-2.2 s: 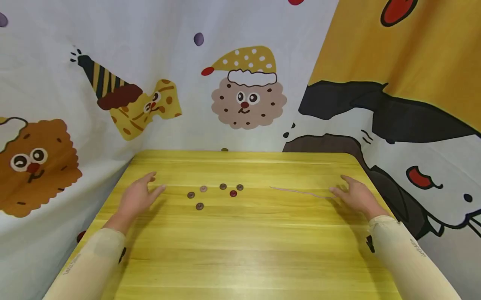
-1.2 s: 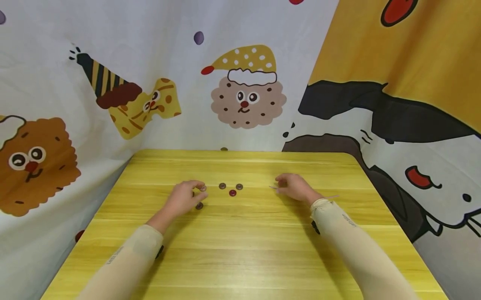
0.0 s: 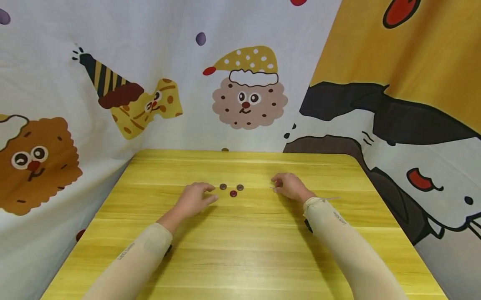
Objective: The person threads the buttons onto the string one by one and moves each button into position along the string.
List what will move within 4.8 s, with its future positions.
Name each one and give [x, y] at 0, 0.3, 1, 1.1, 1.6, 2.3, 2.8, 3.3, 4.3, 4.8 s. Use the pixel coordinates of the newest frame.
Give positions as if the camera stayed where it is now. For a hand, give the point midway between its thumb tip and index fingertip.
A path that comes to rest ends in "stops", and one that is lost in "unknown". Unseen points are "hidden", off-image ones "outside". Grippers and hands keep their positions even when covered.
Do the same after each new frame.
thin pale string: [329, 198] [329, 198] [328, 199] [328, 199] [329, 198] [330, 198] [330, 198] [329, 198] [289, 191] [268, 188]
brown button: [240, 187] [240, 187] [240, 187] [240, 187] [240, 187] [240, 187] [241, 187] [241, 188] [237, 174] [240, 171]
left hand: [217, 194] [220, 194] [221, 195] [221, 195] [233, 193] [242, 188] [243, 189] [242, 191] [237, 174] [239, 170]
right hand: [274, 186] [274, 186] [275, 187] [275, 187] [275, 189] [275, 189] [275, 189] [275, 189] [271, 182] [261, 177]

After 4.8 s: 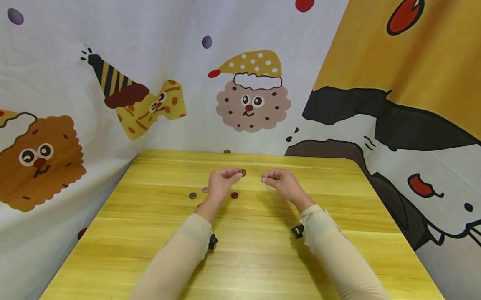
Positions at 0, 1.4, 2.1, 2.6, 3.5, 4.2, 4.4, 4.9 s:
thin pale string: [271, 190] [267, 197] [267, 198] [268, 199] [265, 199] [264, 198] [264, 198] [262, 194]
brown button: [243, 172] [250, 176] [250, 177] [252, 177] [248, 183] [249, 181] [249, 182] [252, 187]
left hand: [242, 172] [249, 178] [250, 179] stops
right hand: [263, 179] [256, 178] [255, 177] [254, 178] [250, 185] [248, 183] [247, 183] [250, 188]

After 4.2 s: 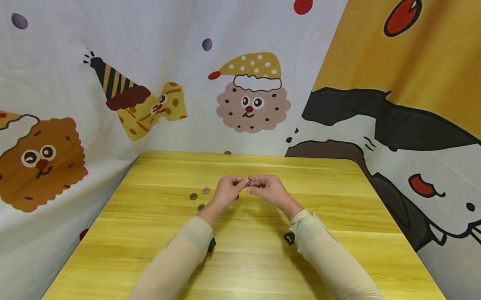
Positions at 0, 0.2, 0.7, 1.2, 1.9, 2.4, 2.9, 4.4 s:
thin pale string: [265, 198] [264, 198] [262, 194] [263, 190] [270, 191] [272, 192] [273, 192] [255, 187]
brown button: [249, 182] [250, 182] [252, 188] [272, 191] [283, 191] [288, 194] [294, 196] hidden
right hand: [248, 184] [247, 184] [251, 188] [271, 192] [284, 192] [289, 196] [298, 194] [257, 182]

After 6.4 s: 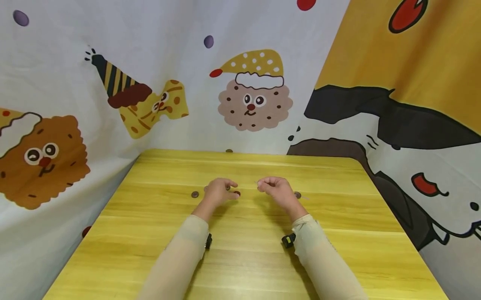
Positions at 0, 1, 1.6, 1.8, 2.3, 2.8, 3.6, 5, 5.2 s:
thin pale string: [261, 187] [259, 186] [261, 185] [262, 184] [261, 182] [259, 181] [253, 180] stops
dark red button: [237, 193] [237, 194] [239, 189] [236, 176] [239, 175] [241, 176] [246, 176] stops
left hand: [239, 191] [239, 196] [240, 188] [236, 177] [239, 175] [241, 175] [246, 177] [250, 179] [250, 180]

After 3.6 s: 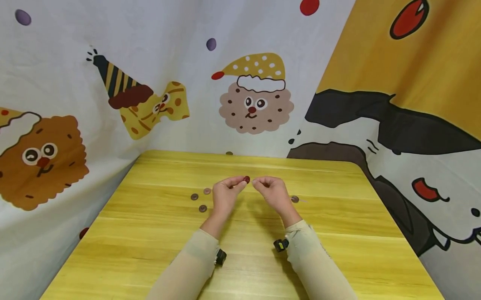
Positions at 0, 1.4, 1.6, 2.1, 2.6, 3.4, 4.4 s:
dark red button: [247, 179] [249, 180] [250, 181] [250, 183] [249, 188] [249, 186] [254, 188]

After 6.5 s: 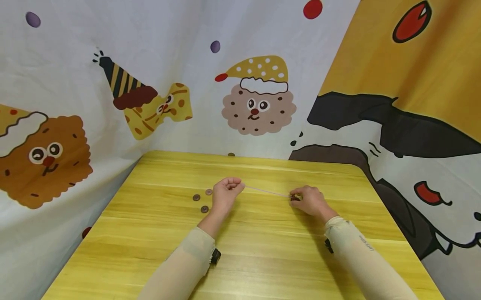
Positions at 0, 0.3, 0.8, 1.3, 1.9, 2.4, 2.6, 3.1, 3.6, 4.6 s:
thin pale string: [274, 193] [273, 194] [264, 192] [250, 188] [249, 186] [249, 186] [252, 186] [256, 185] [259, 186] [261, 187]
left hand: [244, 184] [244, 184] [245, 183] [247, 183] [246, 184] [244, 183] [235, 181] [225, 190] [231, 191] [231, 193]
right hand: [291, 198] [295, 198] [274, 187] [250, 185] [250, 188] [252, 187] [254, 187] [257, 187] [260, 188] [262, 188]

